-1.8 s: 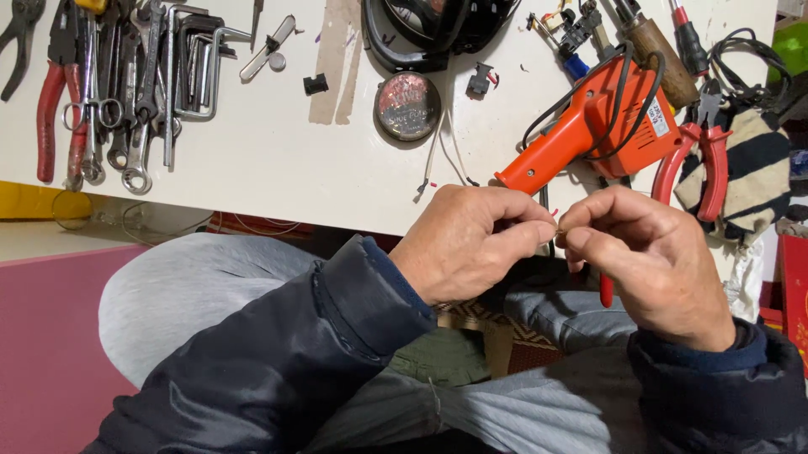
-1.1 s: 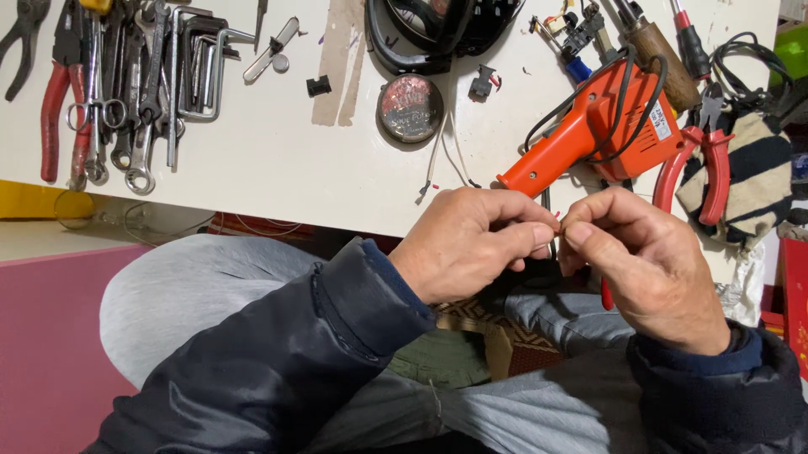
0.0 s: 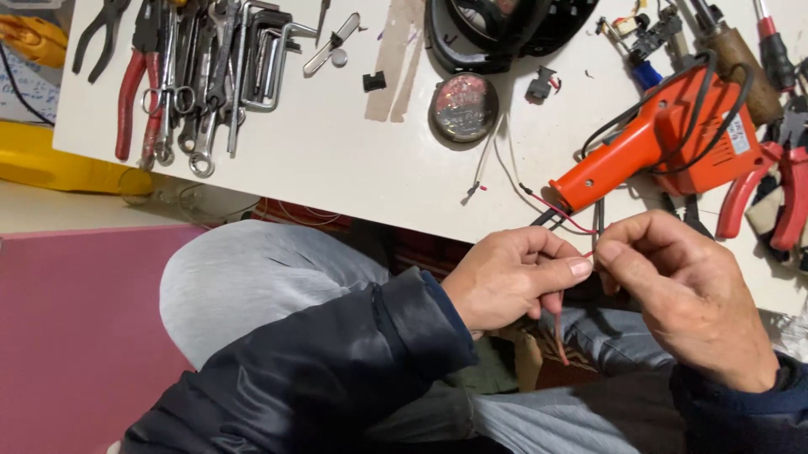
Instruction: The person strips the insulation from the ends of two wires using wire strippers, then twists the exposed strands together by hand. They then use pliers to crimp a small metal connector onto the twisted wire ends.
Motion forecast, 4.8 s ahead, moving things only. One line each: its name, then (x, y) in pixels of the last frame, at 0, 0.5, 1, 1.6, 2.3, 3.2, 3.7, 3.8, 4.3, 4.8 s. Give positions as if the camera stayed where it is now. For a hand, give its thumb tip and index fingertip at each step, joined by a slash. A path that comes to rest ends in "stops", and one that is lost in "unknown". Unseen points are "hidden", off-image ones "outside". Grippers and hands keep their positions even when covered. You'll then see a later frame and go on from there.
short red wire: (586, 256) (546, 260) (601, 222) (603, 214) (609, 207) (586, 206) (581, 205) stops
white wire with metal connector: (484, 161) (484, 161) (484, 161) (498, 134) (555, 187) (564, 191) stops
left hand: (580, 271)/(576, 273) (541, 228)/(540, 235) (489, 173)/(507, 160) (479, 176)/(469, 180) (546, 194)/(564, 180) (554, 193)/(566, 184) (553, 195)/(564, 188) stops
right hand: (611, 258)/(603, 260) (554, 296)/(556, 218) (607, 238)/(586, 216) (619, 230)/(593, 217) (627, 216)/(610, 219) (601, 217)/(588, 222) (598, 216)/(586, 224) (596, 217)/(586, 223) (591, 220)/(587, 222) (592, 219)/(578, 212)

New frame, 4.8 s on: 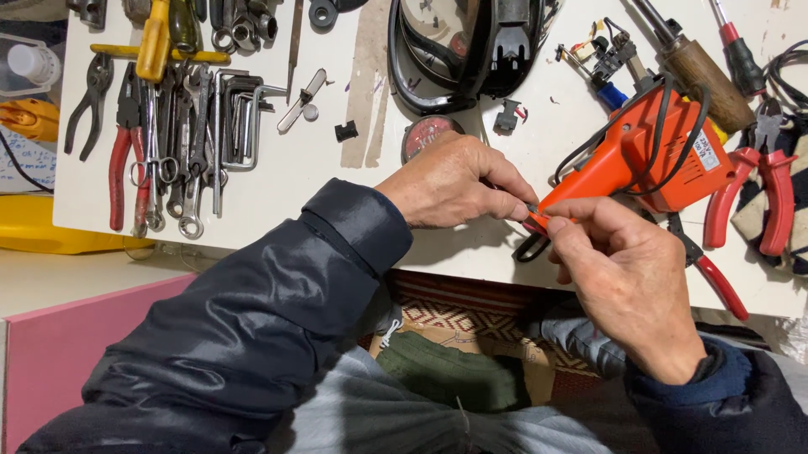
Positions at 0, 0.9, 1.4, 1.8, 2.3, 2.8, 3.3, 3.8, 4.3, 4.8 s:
right hand: (559, 229)/(548, 222) (549, 226)/(539, 231) (553, 225)/(544, 229) (554, 229)/(545, 229) (555, 227)/(544, 228) (553, 229)/(542, 231) (551, 228)/(540, 232) (548, 239)/(538, 231) (545, 233)/(540, 232) (542, 231)/(541, 226)

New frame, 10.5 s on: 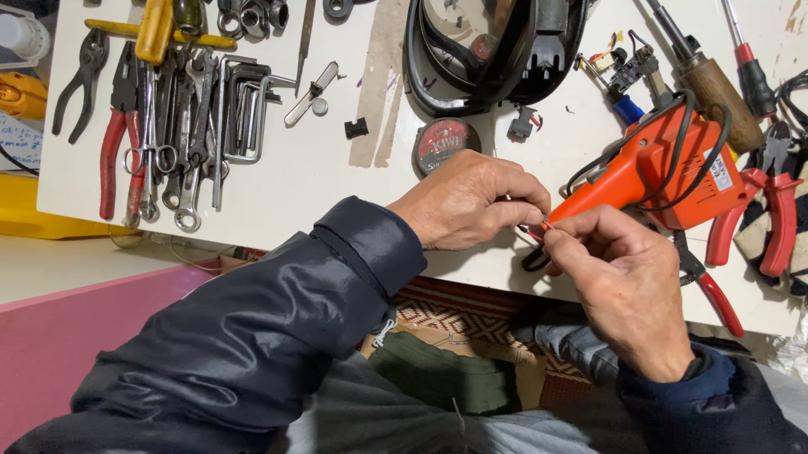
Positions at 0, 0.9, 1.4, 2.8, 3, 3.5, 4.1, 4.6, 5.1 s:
short red wire: (547, 227) (568, 267) (566, 274) (534, 263) (519, 260) (501, 235) (488, 223) hidden hidden
white wire with metal connector: (543, 222) (552, 216) (546, 220) (483, 171) (476, 171) (477, 165) (483, 153) (480, 150) (487, 152)
red-handled diagonal cutting pliers: (765, 188) (765, 188) (765, 188) (765, 188) (765, 188) (765, 188) (765, 188) (801, 194) (805, 191)
left hand: (528, 219)/(541, 213) (539, 213)/(546, 213) (529, 218)/(547, 216) (501, 207)/(481, 202) (508, 251)/(501, 232) (498, 228)/(508, 231) (487, 232)/(495, 217) (487, 224)/(492, 211) (492, 230)/(500, 216)
right hand: (556, 242)/(552, 242) (567, 228)/(551, 225) (561, 232)/(546, 230) (532, 244)/(521, 236) (522, 251)/(511, 240) (572, 290)/(581, 270) (760, 259)/outside (718, 238)/outside (761, 239)/outside

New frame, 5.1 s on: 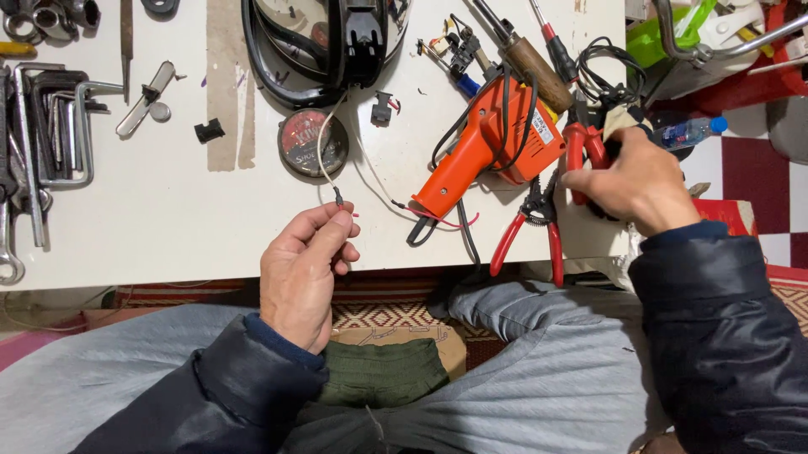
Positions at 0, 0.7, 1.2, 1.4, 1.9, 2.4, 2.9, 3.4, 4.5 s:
white wire with metal connector: (319, 148) (327, 146) (318, 149) (316, 151) (333, 191) (322, 129) (301, 142) (321, 162) (311, 143)
red-handled diagonal cutting pliers: (582, 139) (709, 67) (526, 115) (465, 137) (394, 195) (377, 193) (392, 138) (372, 101) (347, 193)
left hand: (342, 222)/(351, 207) (350, 219)/(360, 206) (343, 219)/(348, 206) (336, 219)/(348, 202) (364, 233)/(373, 224) (360, 222)/(373, 222) (304, 209)/(324, 193) (332, 221)/(348, 205) (319, 211)/(315, 183)
right hand: (567, 183)/(612, 153) (776, 129)/(713, 117) (578, 182)/(561, 202) (516, 196)/(516, 245) (436, 251)/(409, 227) (420, 225)/(410, 232) (454, 180)/(443, 197) (443, 179)/(433, 182) (396, 244)/(374, 200)

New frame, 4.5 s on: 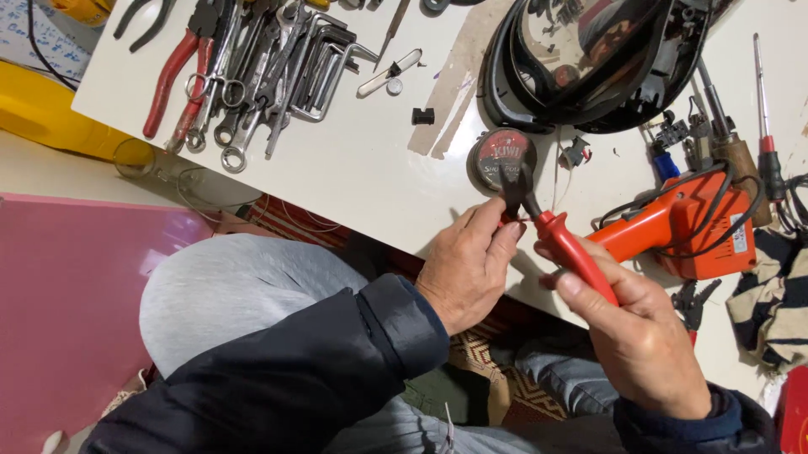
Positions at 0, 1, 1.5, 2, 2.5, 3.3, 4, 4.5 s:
white wire with metal connector: (535, 170) (534, 186) (526, 224) (527, 227) (525, 229) (547, 196) (553, 195) (559, 190)
red-handled diagonal cutting pliers: (535, 224) (542, 247) stops
left hand: (511, 230)/(516, 204) (514, 233)/(509, 234) (509, 233)/(512, 231) (510, 234)/(512, 234) (509, 233)/(513, 233) (509, 235)/(513, 234) (510, 236)/(510, 241) (515, 232)/(517, 235)
right hand: (567, 290)/(552, 241) (557, 286)/(523, 263) (556, 285)/(528, 254) (545, 289)/(519, 270) (541, 289)/(516, 273) (540, 287)/(518, 273) (533, 284)/(525, 284) (534, 281)/(527, 278)

